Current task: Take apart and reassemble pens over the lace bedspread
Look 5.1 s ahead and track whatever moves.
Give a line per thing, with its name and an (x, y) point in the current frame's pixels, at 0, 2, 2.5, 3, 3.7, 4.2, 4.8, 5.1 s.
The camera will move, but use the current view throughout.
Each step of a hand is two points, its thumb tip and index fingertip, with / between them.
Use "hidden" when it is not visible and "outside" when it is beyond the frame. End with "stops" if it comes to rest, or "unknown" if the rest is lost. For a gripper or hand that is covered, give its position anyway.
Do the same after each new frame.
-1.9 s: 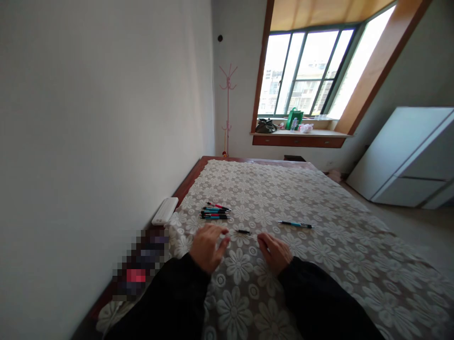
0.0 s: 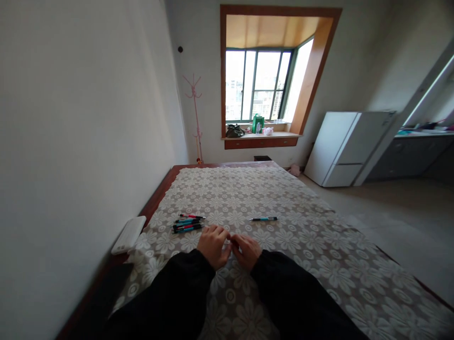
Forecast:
right hand: (233, 246)/(231, 246) (224, 250)/(232, 245) (224, 246)/(233, 245) (226, 243)/(230, 245) (238, 236)/(237, 240) (239, 239)/(238, 241) stops

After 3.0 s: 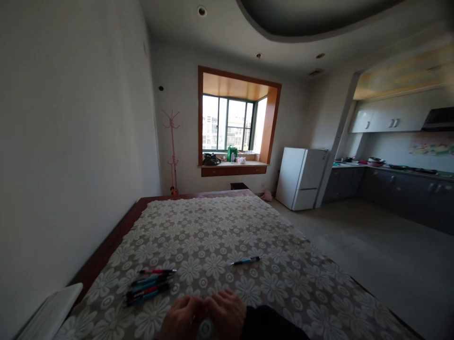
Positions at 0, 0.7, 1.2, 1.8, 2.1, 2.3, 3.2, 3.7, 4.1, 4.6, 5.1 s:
black-grip pen: hidden hidden hidden hidden hidden hidden hidden hidden (193, 297) (199, 299) (204, 302)
left hand: (200, 308)/(200, 313) (198, 307)/(200, 300) (196, 302)/(200, 301) (197, 300)/(200, 301) (195, 301)/(199, 301) (195, 301)/(200, 302) (197, 306)/(202, 309) (200, 301)/(202, 306) (187, 300)/(195, 286) (193, 302)/(200, 299) (199, 306)/(205, 303)
right hand: (202, 307)/(208, 310) (218, 292)/(217, 298) (219, 296)/(217, 300) (216, 299)/(215, 303) (217, 298)/(216, 302) (216, 298)/(214, 302) (216, 303)/(212, 306) (214, 300)/(212, 303) (217, 291)/(216, 294) (217, 297)/(215, 300) (215, 309)/(209, 301)

